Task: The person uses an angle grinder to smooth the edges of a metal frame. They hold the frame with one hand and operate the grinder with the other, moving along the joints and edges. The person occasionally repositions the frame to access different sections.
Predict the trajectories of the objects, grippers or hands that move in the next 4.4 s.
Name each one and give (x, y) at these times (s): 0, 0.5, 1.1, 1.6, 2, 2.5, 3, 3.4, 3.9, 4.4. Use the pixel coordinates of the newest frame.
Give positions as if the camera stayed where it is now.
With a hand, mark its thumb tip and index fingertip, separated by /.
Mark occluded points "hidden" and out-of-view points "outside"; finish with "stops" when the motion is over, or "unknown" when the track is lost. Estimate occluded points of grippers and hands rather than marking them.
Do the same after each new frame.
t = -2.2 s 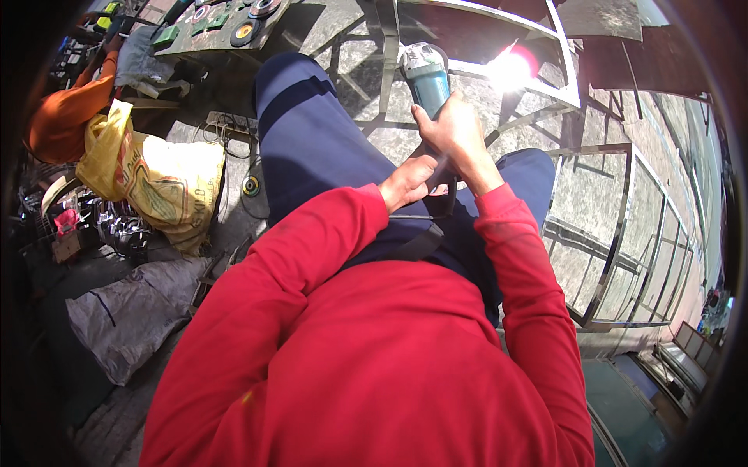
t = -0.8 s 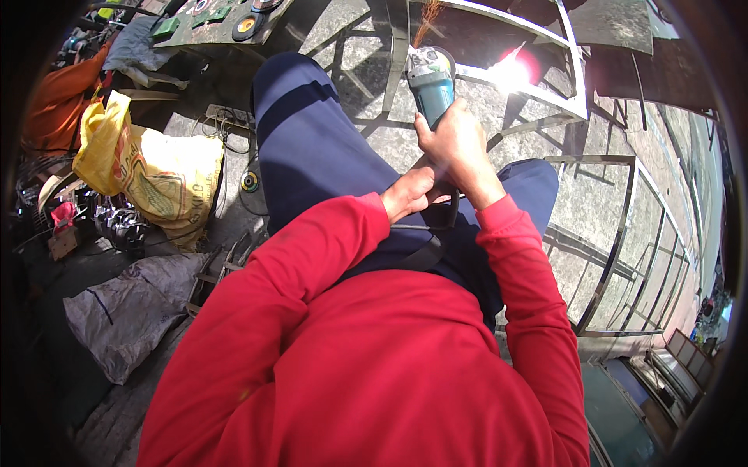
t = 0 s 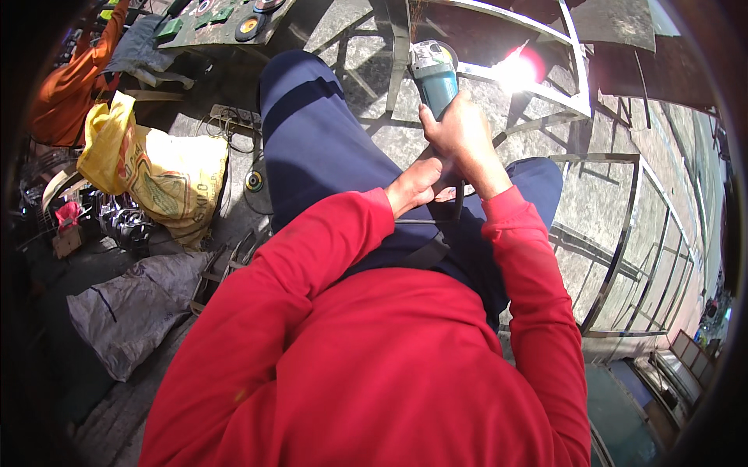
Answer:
teal angle grinder: (441, 100) (445, 101) (453, 91) (448, 79) (447, 84) (460, 84) (446, 81) (448, 79) (453, 75) (448, 68)
left hand: (460, 166)/(470, 155) (464, 168)/(474, 161) (471, 156)/(480, 152) (464, 144)/(474, 141) (459, 145)/(472, 145) (473, 152)/(481, 149) (469, 147)/(482, 145) (477, 145)/(489, 137) (479, 133)/(498, 141) (470, 115)/(486, 117)
right hand: (424, 109)/(461, 107) (426, 108)/(463, 108) (431, 98)/(470, 94) (425, 87)/(459, 92) (421, 91)/(456, 103) (434, 94)/(477, 88) (424, 88)/(457, 95) (428, 86)/(459, 94) (425, 85)/(457, 89) (419, 71)/(449, 81)

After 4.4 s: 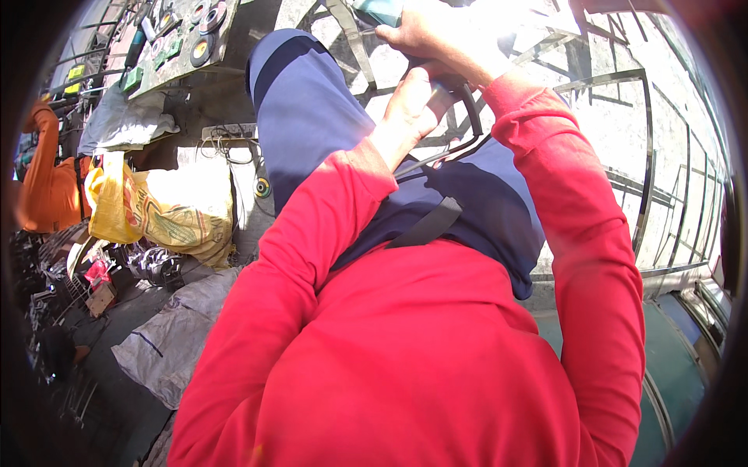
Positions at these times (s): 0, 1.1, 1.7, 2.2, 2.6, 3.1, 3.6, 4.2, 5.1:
teal angle grinder: (400, 20) (414, 45) (410, 47) (430, 58) (486, 70) (482, 69) (501, 72) (516, 71) (182, 142)
left hand: (440, 62)/(459, 59) (447, 108)/(465, 103) (443, 107)/(458, 104) (451, 129)/(460, 118) (483, 153)/(479, 107) (464, 155)/(472, 152) (488, 167)/(482, 152) (506, 165)/(512, 147) (247, 204)/(246, 183)
right hand: (371, 33)/(410, 33) (399, 61)/(434, 56) (390, 61)/(428, 54) (409, 73)/(445, 64) (467, 71)/(492, 69) (472, 74)/(488, 62) (492, 78)/(498, 66) (505, 81)/(507, 72) (324, 121)/(344, 96)

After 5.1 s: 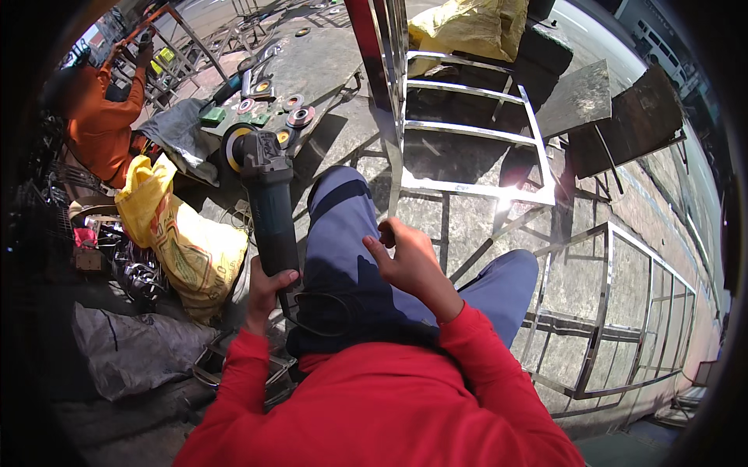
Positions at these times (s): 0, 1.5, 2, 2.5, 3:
teal angle grinder: (270, 204) (281, 133) (277, 128) (285, 132) (285, 132)
left hand: (294, 273)/(295, 259) (299, 149)/(284, 151) (303, 134)/(284, 138) outside/(369, 2) outside/(391, 2)
right hand: (369, 242)/(384, 231) (460, 261)/(466, 263) (462, 259)/(467, 261) (489, 198)/(472, 205) (501, 188)/(488, 193)

